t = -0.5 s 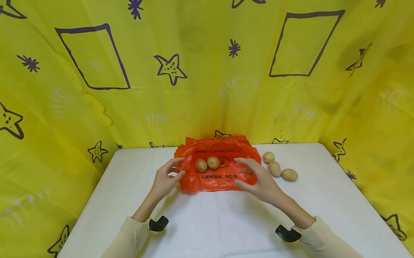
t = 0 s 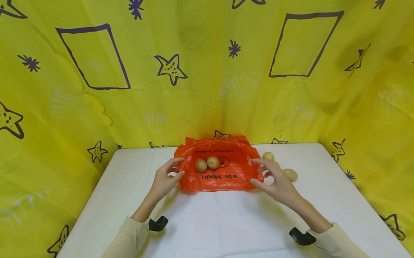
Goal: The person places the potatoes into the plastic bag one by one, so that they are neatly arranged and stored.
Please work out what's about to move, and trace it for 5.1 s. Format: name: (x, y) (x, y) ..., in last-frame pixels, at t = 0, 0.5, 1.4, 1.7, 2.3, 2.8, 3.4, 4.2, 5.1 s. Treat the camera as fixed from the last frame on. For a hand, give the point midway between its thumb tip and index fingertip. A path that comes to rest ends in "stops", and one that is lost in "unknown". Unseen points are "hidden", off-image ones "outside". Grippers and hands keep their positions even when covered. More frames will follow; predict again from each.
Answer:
right hand: (256, 172) (276, 169) (295, 172) (294, 172) (291, 173) stops

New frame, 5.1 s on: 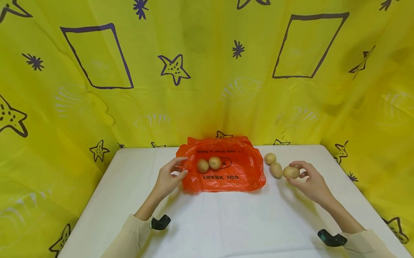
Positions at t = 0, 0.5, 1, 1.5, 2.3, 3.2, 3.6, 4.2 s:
oval yellow-brown potato: (291, 173) (289, 173) (282, 170) (271, 169) (255, 167) (234, 166) (229, 165) (229, 165)
right hand: (292, 173) (290, 173) (283, 171) (272, 170) (255, 169) (234, 168) (229, 166) (229, 165)

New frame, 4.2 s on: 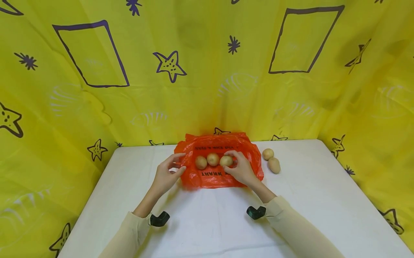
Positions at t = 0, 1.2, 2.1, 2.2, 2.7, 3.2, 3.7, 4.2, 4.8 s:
right hand: (227, 162) (226, 160) (226, 160) (225, 159) (225, 161) (223, 164) (224, 169) (227, 172) (242, 167)

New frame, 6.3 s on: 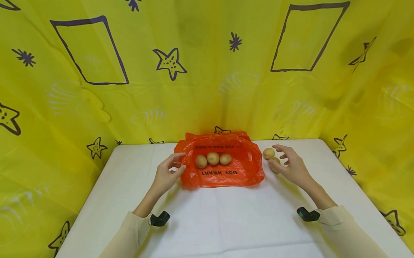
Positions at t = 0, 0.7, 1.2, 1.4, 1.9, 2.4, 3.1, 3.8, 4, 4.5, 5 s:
right hand: (276, 155) (279, 159) (278, 162) (278, 162) (277, 163) (276, 163) (276, 164) (277, 165) (278, 165) (281, 160) (280, 159)

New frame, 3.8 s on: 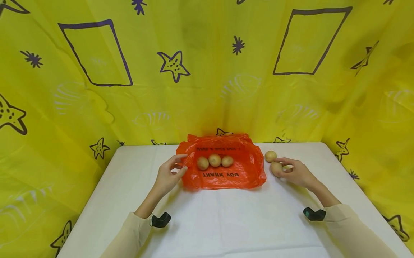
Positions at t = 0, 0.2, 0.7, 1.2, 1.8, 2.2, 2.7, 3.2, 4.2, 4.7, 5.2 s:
oval yellow-brown potato: (277, 170) (278, 169) (279, 163) (278, 162) (275, 164) (269, 164) (255, 165) (236, 167) (215, 172) (210, 175) (210, 175)
right hand: (279, 168) (280, 167) (283, 162) (281, 162) (278, 163) (272, 164) (259, 166) (240, 169) (217, 172) (211, 174) (211, 174)

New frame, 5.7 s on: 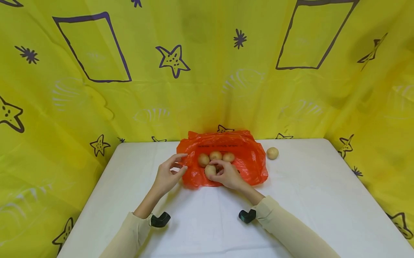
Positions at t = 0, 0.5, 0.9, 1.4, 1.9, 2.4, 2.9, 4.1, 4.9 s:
right hand: (211, 172) (211, 172) (212, 172) (214, 171) (216, 169) (219, 166) (227, 156) (268, 138) (276, 143)

